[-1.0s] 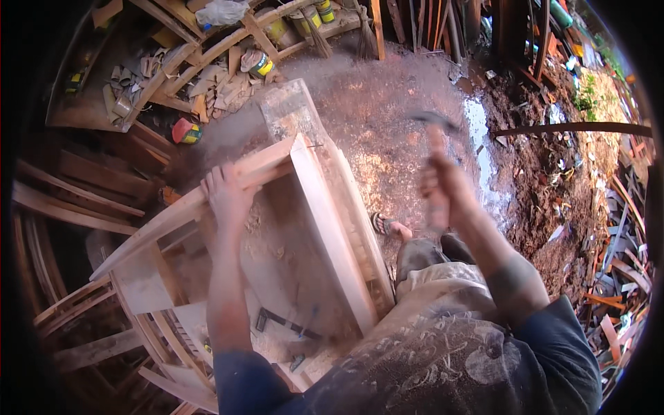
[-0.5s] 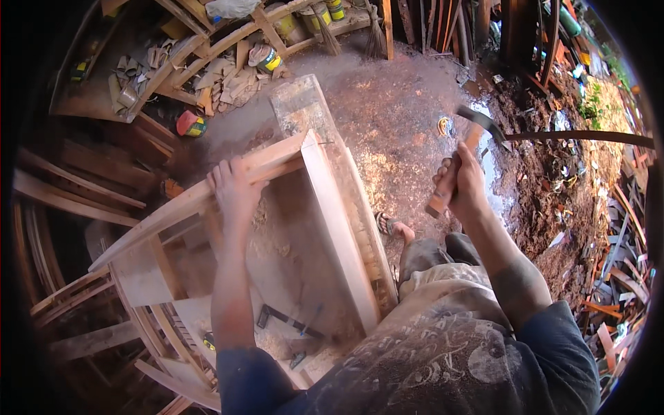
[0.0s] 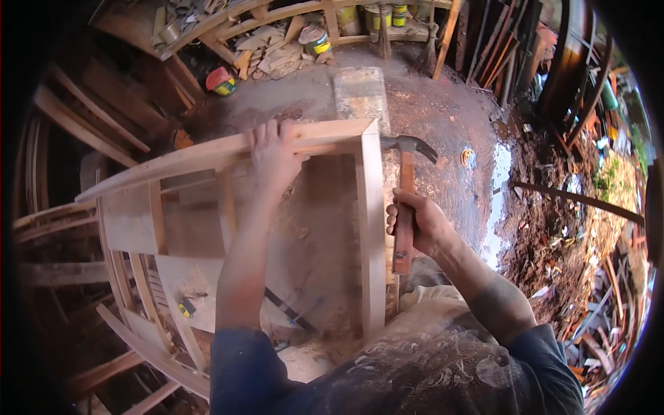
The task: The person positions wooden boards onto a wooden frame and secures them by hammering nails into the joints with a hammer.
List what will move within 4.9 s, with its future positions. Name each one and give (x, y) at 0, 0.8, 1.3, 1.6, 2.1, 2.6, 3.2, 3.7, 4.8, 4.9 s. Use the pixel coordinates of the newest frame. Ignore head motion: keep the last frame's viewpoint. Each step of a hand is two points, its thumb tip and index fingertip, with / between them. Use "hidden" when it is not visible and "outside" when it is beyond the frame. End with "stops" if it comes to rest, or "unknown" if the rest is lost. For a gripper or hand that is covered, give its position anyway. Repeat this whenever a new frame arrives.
claw hammer with wooden handle: (407, 187) (488, 162) (412, 59) (405, 9) outside (426, 77) (400, 185) (401, 157) (433, 189) (399, 168)
large pale wooden frame: (306, 138) (296, 135) (299, 150) (302, 142) (306, 122) (303, 124) (310, 118) (310, 120) (311, 117) (303, 116)
left hand: (303, 154)/(289, 126) (397, 211)/(354, 187) (385, 223)/(351, 216) (387, 218)/(352, 205) (389, 193)/(352, 178) (392, 191)/(348, 178) (302, 99)/(291, 113) (300, 98)/(293, 108) (292, 98)/(282, 109) (287, 100)/(276, 110)
right hand: (395, 189)/(395, 199) (487, 184)/(491, 182) (422, 57)/(423, 66) (410, 30)/(404, 32) (404, 16)/(402, 24) (425, 90)/(430, 91) (418, 176)/(414, 158) (409, 167)/(410, 144) (473, 173)/(457, 182) (440, 160)/(430, 173)

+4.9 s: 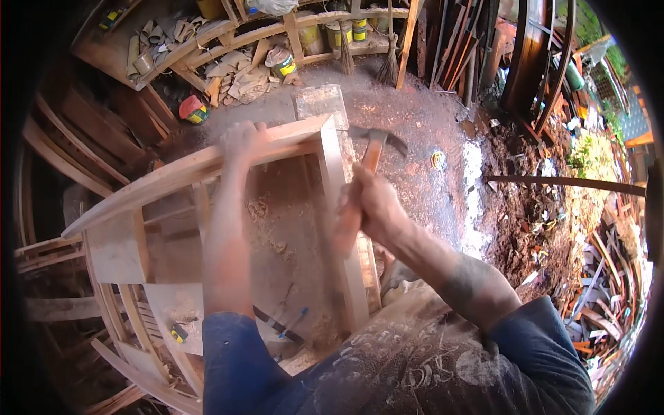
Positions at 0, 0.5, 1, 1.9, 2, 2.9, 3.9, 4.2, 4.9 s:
claw hammer with wooden handle: (364, 176) (380, 166) (436, 157) (469, 149) (442, 183) (361, 174) (359, 174) (389, 138) (360, 119)
large pale wooden frame: (275, 138) (275, 142) (275, 142) (266, 146) (267, 145) (273, 142) (257, 153) (267, 140) (262, 171)
left hand: (258, 124)/(249, 135) (258, 126)/(248, 139) (260, 126)/(251, 138) (247, 132)/(237, 143) (249, 131)/(239, 144) (253, 126)/(245, 141) (239, 139)/(235, 149) (263, 148)/(244, 142) (334, 194)/(312, 202)
right hand: (401, 165)/(393, 178) (376, 157)/(372, 168) (429, 150)/(424, 159) (464, 144)/(453, 149) (446, 157)/(435, 159) (390, 166)/(384, 179) (350, 178)/(352, 185) (392, 150)/(396, 154) (380, 116)/(370, 114)

